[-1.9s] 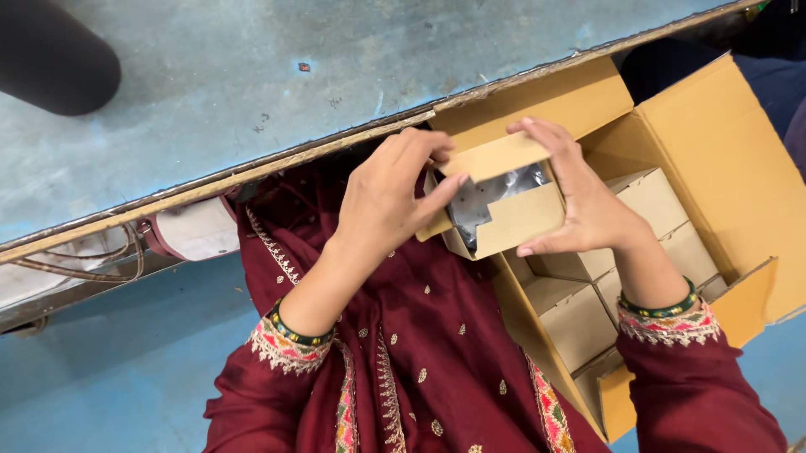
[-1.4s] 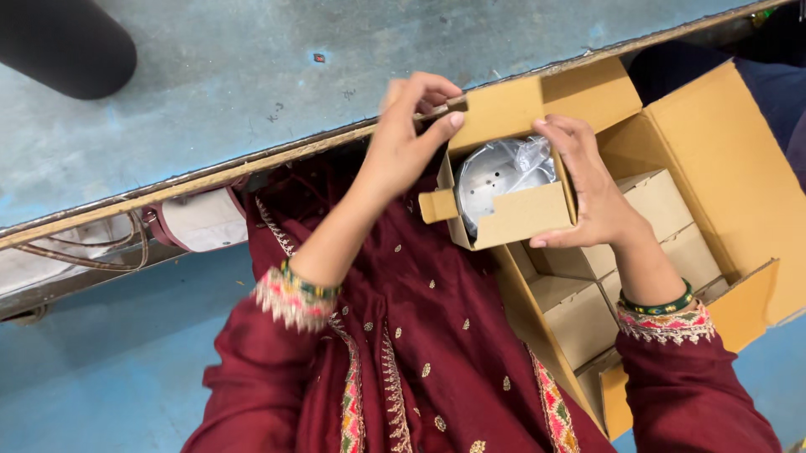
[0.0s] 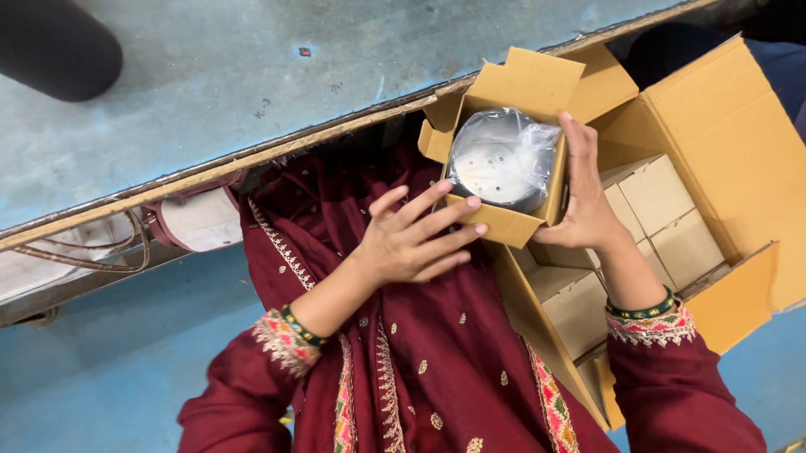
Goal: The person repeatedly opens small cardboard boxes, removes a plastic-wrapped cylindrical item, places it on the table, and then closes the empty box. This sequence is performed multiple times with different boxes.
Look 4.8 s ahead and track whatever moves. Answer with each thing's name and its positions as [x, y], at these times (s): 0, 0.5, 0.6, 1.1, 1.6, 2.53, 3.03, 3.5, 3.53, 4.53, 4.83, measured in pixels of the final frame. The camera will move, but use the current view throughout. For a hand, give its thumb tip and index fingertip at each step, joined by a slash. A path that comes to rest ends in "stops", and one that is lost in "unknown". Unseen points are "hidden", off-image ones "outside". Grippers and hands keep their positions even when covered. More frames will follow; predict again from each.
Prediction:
small cardboard box: [506, 157] [486, 175] [484, 172] [476, 197] [499, 187] [461, 207] [422, 221] [432, 225] [432, 226] [431, 258] [440, 254]
black metal cylinder: [501, 160] [475, 185] [473, 184] [466, 191] [494, 184] [433, 171] outside outside stops
clear plastic bag: [514, 154] [497, 175] [497, 171] [482, 192] [512, 177] [481, 208] [408, 210] [422, 211] [424, 213] [446, 245] [441, 259]
left hand: [467, 245]/[481, 222] [525, 190]/[503, 181] [527, 177]/[511, 180] [495, 132]/[518, 134] [439, 189]/[509, 101] [429, 240]/[414, 232] outside unknown
right hand: [524, 230]/[565, 116] [483, 246]/[541, 145] [482, 241]/[545, 147] [473, 251]/[536, 154] [480, 239]/[554, 147] [463, 252]/[490, 155] [454, 268]/[451, 192] [456, 277]/[460, 197] [456, 278]/[460, 198] [457, 325]/[490, 194] [456, 292]/[472, 205]

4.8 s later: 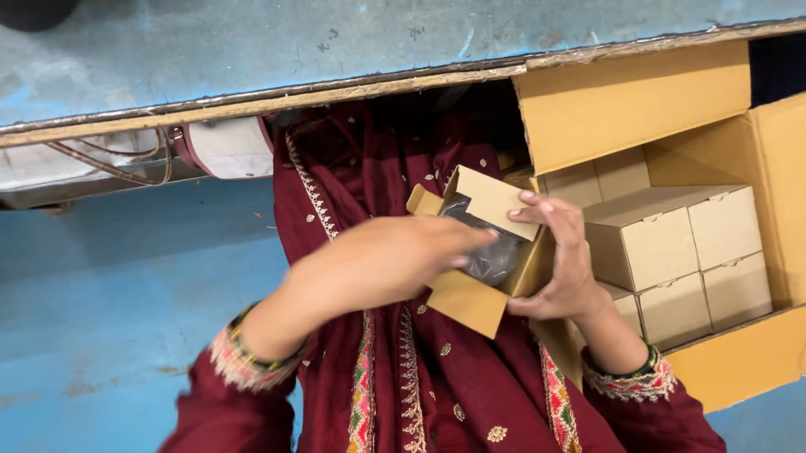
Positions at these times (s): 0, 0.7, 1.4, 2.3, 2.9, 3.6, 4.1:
small cardboard box: [489, 249] [507, 242] [508, 236] [480, 244] [493, 236] stops
left hand: [434, 276]/[474, 240] [483, 251]/[478, 195] [479, 264]/[494, 188] [457, 205]/[471, 193] [474, 207]/[472, 195] [467, 202]/[462, 194] [474, 247]/[460, 195]
right hand: [493, 289]/[542, 207] [582, 259]/[619, 182] [474, 307]/[480, 219] [470, 286]/[467, 172] [469, 269]/[505, 152] [459, 266]/[484, 160] [466, 261]/[482, 167]

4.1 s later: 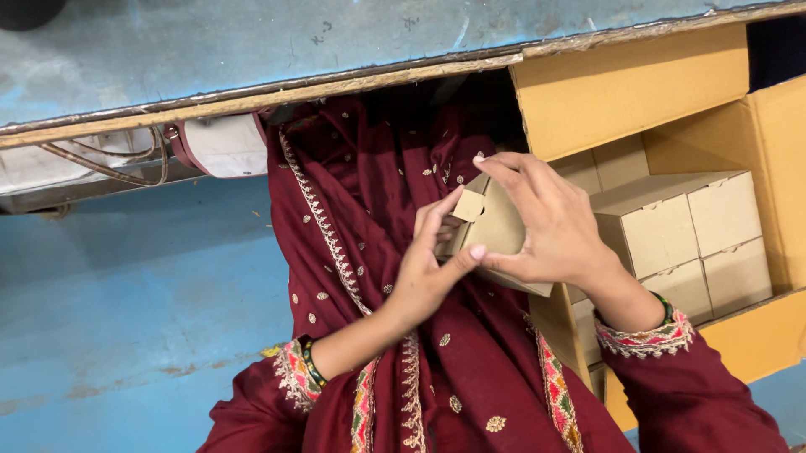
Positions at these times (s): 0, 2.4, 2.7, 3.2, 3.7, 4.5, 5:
small cardboard box: [647, 232] [647, 232] [647, 232] [642, 226] [641, 223] [688, 201] [535, 262]
left hand: [476, 241]/[460, 189] [335, 59]/[310, 13] [323, 65]/[297, 25] [327, 60]/[307, 24] [338, 52]/[321, 16] [359, 43]/outside [490, 246]/[500, 197]
right hand: [469, 255]/[483, 159] [793, 104]/outside [645, 240]/[659, 214] [593, 229]/[642, 182] [602, 232]/[687, 186] [669, 226]/[801, 147] [535, 299]/[517, 180]

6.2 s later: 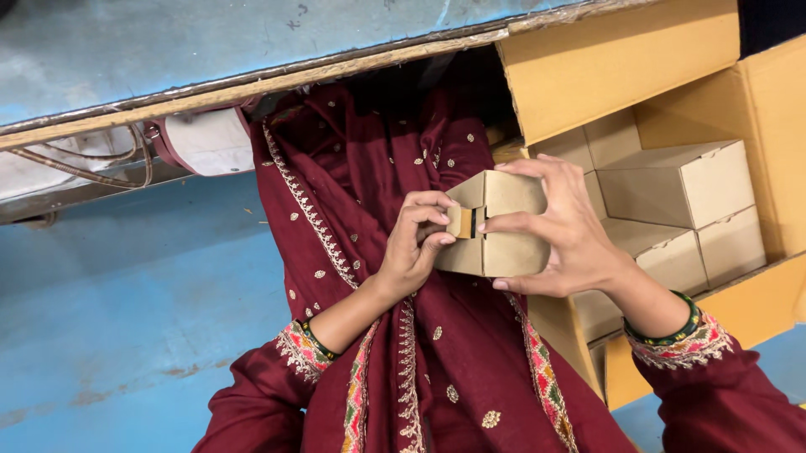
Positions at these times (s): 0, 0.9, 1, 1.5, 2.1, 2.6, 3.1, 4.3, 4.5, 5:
small cardboard box: [497, 224] [500, 227] [496, 224] [486, 211] [499, 219] [491, 212] [492, 226] [470, 227] [471, 232] [457, 235]
black metal cylinder: hidden hidden [494, 225] [457, 208] [462, 220] [484, 225] [482, 238] [471, 221] [462, 228] [459, 228]
clear plastic bag: hidden hidden [497, 227] [459, 209] [463, 222] [486, 227] [487, 238] [475, 230] [460, 242] [458, 236]
left hand: [451, 232]/[443, 215] [465, 235]/[458, 210] [458, 231]/[450, 206] [425, 220]/[426, 193] [440, 241]/[453, 211] [471, 265]/[476, 252] [460, 292]/[467, 267] [483, 286]/[452, 254] [448, 313]/[440, 291] [434, 268]/[447, 252]
right hand: [495, 283]/[487, 227] [495, 280]/[502, 229] [507, 278]/[516, 224] [691, 219]/[660, 197] [537, 277]/[557, 165] [499, 268]/[536, 145] [504, 270]/[542, 158] [490, 279]/[495, 177] [492, 282]/[500, 181] [476, 285]/[483, 187]

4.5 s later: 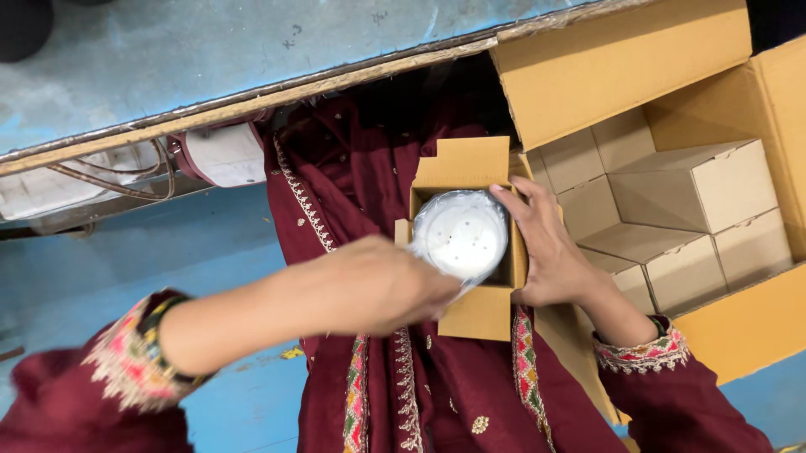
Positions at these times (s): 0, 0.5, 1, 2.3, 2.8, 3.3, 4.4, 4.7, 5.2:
small cardboard box: [466, 239] [451, 240] [454, 240] [461, 225] [472, 219] [473, 232] [466, 240] [479, 240] [485, 222]
black metal cylinder: [461, 235] [456, 235] [450, 235] [0, 81] hidden hidden hidden hidden hidden
clear plastic bag: [456, 249] [457, 244] [456, 232] [448, 215] [463, 213] [462, 229] [462, 245] [474, 246] hidden
left hand: [440, 320]/[433, 298] [434, 275]/[448, 259] [415, 244]/[429, 185] [65, 127]/outside unknown
right hand: [493, 290]/[496, 188] [476, 292]/[478, 194] [479, 287]/[491, 180] [471, 268]/[467, 197] [485, 249]/[479, 192] [484, 269]/[488, 218] [497, 277]/[493, 200] [516, 279]/[512, 187] [621, 279]/[622, 168]

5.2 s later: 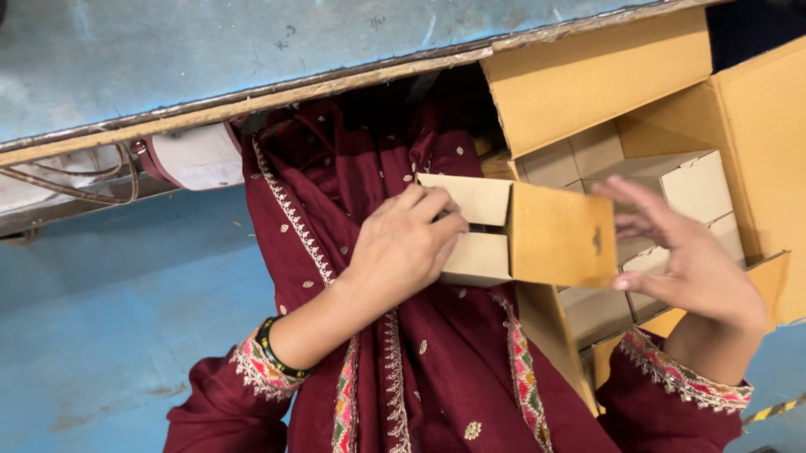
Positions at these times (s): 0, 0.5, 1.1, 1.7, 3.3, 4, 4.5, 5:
small cardboard box: [479, 233] [474, 244] [482, 244] [490, 253] [480, 259] [509, 231] outside outside
left hand: [457, 235]/[459, 230] [452, 240]/[449, 227] [431, 239]/[428, 226] [433, 246]/[429, 239] [455, 244]/[450, 228] [388, 151]/[376, 124] [333, 29]/outside [327, 36]/outside
right hand: [606, 286]/[605, 180] [470, 288]/[455, 236] [478, 271]/[488, 242] [468, 265]/[464, 220] [450, 316]/[443, 187] [524, 287]/[510, 173] outside unknown

